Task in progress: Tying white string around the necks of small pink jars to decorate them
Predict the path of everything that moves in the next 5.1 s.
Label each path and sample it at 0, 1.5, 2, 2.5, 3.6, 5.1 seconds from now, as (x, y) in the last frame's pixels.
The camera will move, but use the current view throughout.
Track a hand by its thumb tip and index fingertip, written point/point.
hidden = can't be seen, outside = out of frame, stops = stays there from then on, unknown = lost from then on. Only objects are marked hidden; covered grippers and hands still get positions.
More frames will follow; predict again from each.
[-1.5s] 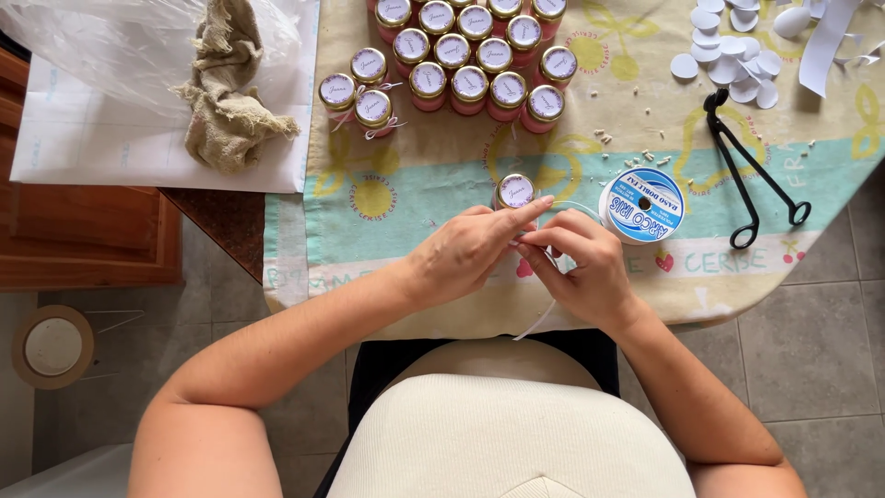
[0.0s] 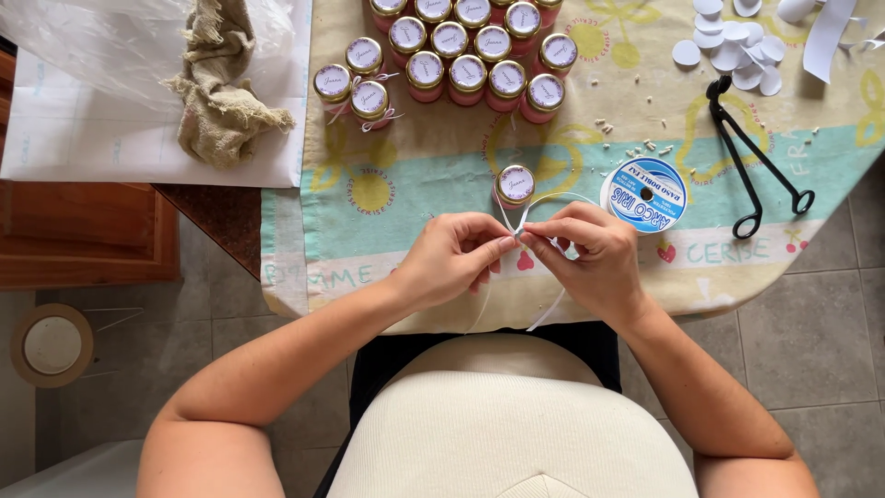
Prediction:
small pink jar with gold lid: (514, 185) (524, 212) (522, 218) (520, 224) (527, 211) (514, 221)
white ribbon piece: (517, 234) (524, 229) (538, 217) (531, 207) (532, 199) (527, 207)
left hand: (508, 243)/(514, 245) (504, 198)/(504, 210) (534, 235)/(526, 243) (513, 205)/(541, 188) (533, 207)/(518, 203) (495, 162)/(482, 164)
right hand: (530, 231)/(529, 229) (527, 246)/(525, 251) (535, 226)/(538, 223) (534, 206)/(539, 211) (541, 201)/(547, 206) (578, 236)/(587, 250)

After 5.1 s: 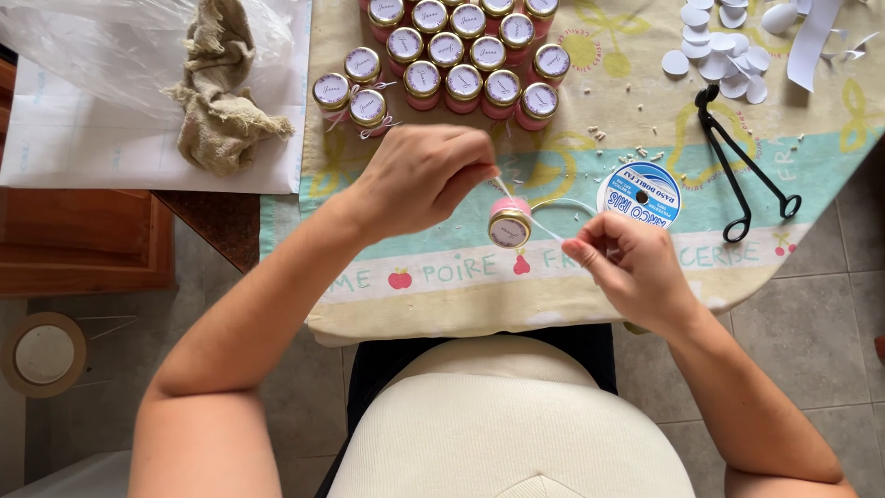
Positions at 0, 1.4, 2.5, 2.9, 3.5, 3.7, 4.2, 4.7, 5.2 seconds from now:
small pink jar with gold lid: (509, 224) (514, 202) (507, 218) (502, 216) (500, 221) (500, 219) (499, 224) (501, 223) (494, 219)
white ribbon piece: (521, 210) (514, 223) (511, 204) (504, 196) (505, 202) (499, 203) (501, 210) (504, 198) (498, 192)
left hand: (490, 166)/(478, 169) (496, 223)/(495, 212) (503, 202)/(511, 200) (499, 194)/(509, 188) (501, 197)/(510, 198) (491, 196)/(496, 185) (514, 197)/(493, 202) (491, 194)/(479, 215) (502, 197)/(505, 190)
right hand: (572, 239)/(581, 252) (549, 224)/(551, 224) (511, 198)/(508, 195) (509, 202)/(508, 184) (501, 213)/(499, 203) (502, 214)/(501, 208) (507, 209)/(509, 210) (499, 206)/(498, 207) (506, 206)/(502, 204)

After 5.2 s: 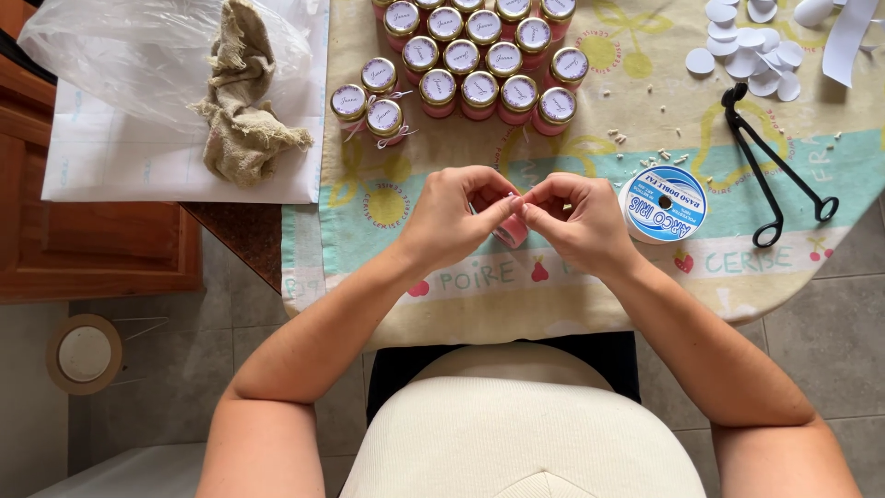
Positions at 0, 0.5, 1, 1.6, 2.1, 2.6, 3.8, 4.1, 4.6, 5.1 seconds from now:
white ribbon piece: (514, 199) (516, 204) (520, 204) (527, 212) (521, 214) (517, 227) (518, 217) (519, 219) (538, 221) (540, 222)
left hand: (519, 205)/(522, 198) (518, 205)/(518, 193) (523, 211)/(521, 195) (521, 205)/(523, 196) (512, 203)/(514, 195) (518, 234)/(510, 215) (502, 215)/(500, 219) (502, 221)/(500, 217) (524, 248)/(532, 228) (522, 247)/(528, 226)
right hand: (523, 213)/(518, 211) (525, 208)/(524, 204) (526, 208)/(528, 202) (544, 216)/(544, 221) (541, 234)/(551, 236) (528, 247)/(515, 203) (537, 216)/(542, 218) (535, 223)/(542, 217) (545, 230)/(551, 190) (546, 235)/(551, 206)

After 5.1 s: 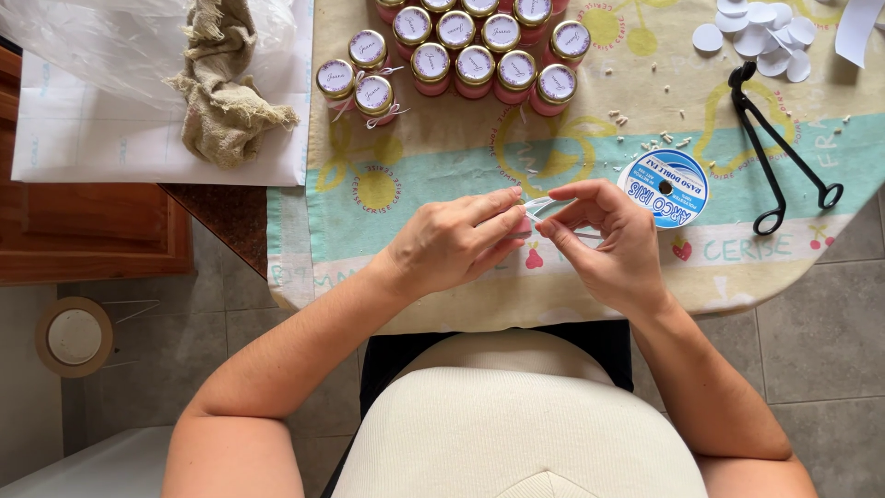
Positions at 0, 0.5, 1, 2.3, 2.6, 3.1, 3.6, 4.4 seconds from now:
small pink jar with gold lid: (517, 224) (507, 223) (508, 212) (514, 218) (529, 217) (535, 219) (551, 216) (548, 218)
white ribbon piece: (536, 210) (509, 209) (517, 217) (520, 220) (532, 222) (532, 229) (551, 221) (548, 229)
left hand: (517, 236)/(524, 214) (506, 242)/(482, 198) (524, 227)/(495, 194) (522, 228)/(506, 196) (510, 222)/(515, 185) (520, 231)/(513, 207) (503, 234)/(516, 230) (532, 248)/(519, 208)
right hand: (542, 224)/(548, 193) (520, 246)/(531, 210) (513, 239)/(533, 216) (526, 255)/(546, 212) (515, 240)/(530, 192) (523, 237)/(536, 186) (556, 224)/(555, 184) (548, 239)/(550, 191)

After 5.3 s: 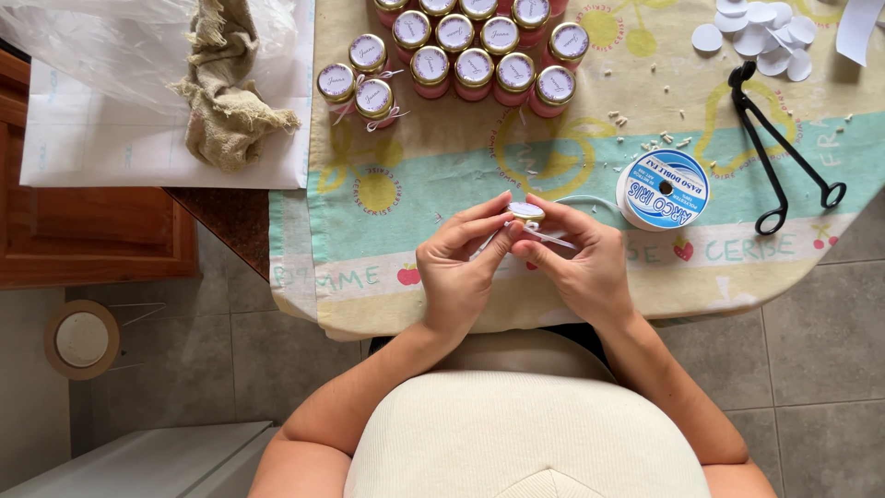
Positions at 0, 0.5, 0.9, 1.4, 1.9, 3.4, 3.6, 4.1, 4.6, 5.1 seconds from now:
small pink jar with gold lid: (523, 221) (522, 221) (521, 226) (531, 220) (550, 157) (520, 188) (497, 192) (482, 201) (480, 199) (473, 202)
white ribbon piece: (528, 230) (526, 229) (525, 232) (543, 222) (571, 165) (538, 180) (515, 185) (475, 203) (473, 190) (462, 197)
black wick trimmer scissors: (774, 147) (774, 147) (774, 147) (774, 147) (774, 147) (765, 133) (762, 139) (637, 244) (584, 224) (591, 239)
left hand: (523, 228)/(513, 213) (523, 228)/(516, 217) (515, 227)/(513, 225) (542, 235)/(525, 188) (572, 166)/(553, 133) (538, 187)/(518, 168) (516, 194)/(498, 177) (498, 191)/(487, 172) (495, 155)/(498, 145) (484, 176)/(506, 166)
right hand: (514, 248)/(530, 194) (529, 233)/(534, 216) (534, 226)/(535, 233) (552, 212)/(558, 214) (596, 169)/(591, 169) (779, 196)/(800, 177) (776, 201)/(793, 188) (687, 307)/(677, 282) (642, 262)/(613, 264) (648, 278)/(608, 276)

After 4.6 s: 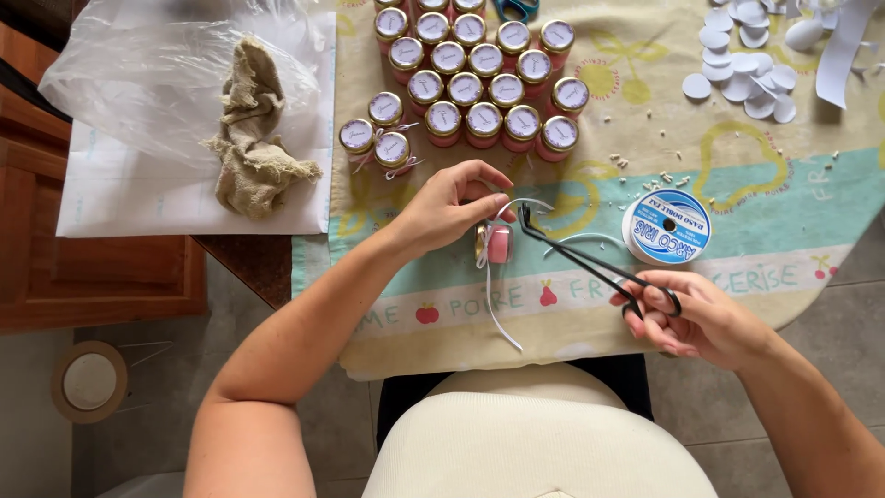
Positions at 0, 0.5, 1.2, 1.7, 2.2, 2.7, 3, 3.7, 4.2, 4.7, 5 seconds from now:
small pink jar with gold lid: (494, 243) (488, 246) (484, 254) (482, 242) (485, 244) (485, 244) (485, 231) (485, 221) (493, 232) stops
white ribbon piece: (487, 235) (478, 243) (476, 252) (478, 230) (480, 242) (479, 243) (478, 222) (488, 216) (503, 236) (501, 229) (483, 235)
black wick trimmer scissors: (592, 263) (598, 278) (575, 282) (576, 284) (570, 277) (567, 273) (617, 273) (580, 302) (587, 306) (581, 308) (643, 292)
left hand: (507, 203)/(509, 193) (498, 224)/(519, 213) (489, 238)/(518, 211) (485, 210)/(521, 188) (481, 233)/(522, 192) (487, 240)/(521, 191) (491, 225)/(502, 162) (491, 224)/(495, 205) (497, 232)/(498, 239) (496, 231)/(499, 238) (499, 248)/(487, 187)
right hand: (650, 299)/(622, 300) (657, 315)/(618, 312) (634, 324)/(602, 317) (633, 330)/(597, 321) (629, 324)/(597, 313) (609, 319)/(605, 319) (670, 331)/(632, 322) (640, 346)/(604, 344) (647, 353)/(611, 346) (629, 353)/(628, 355) (685, 355)/(678, 329)

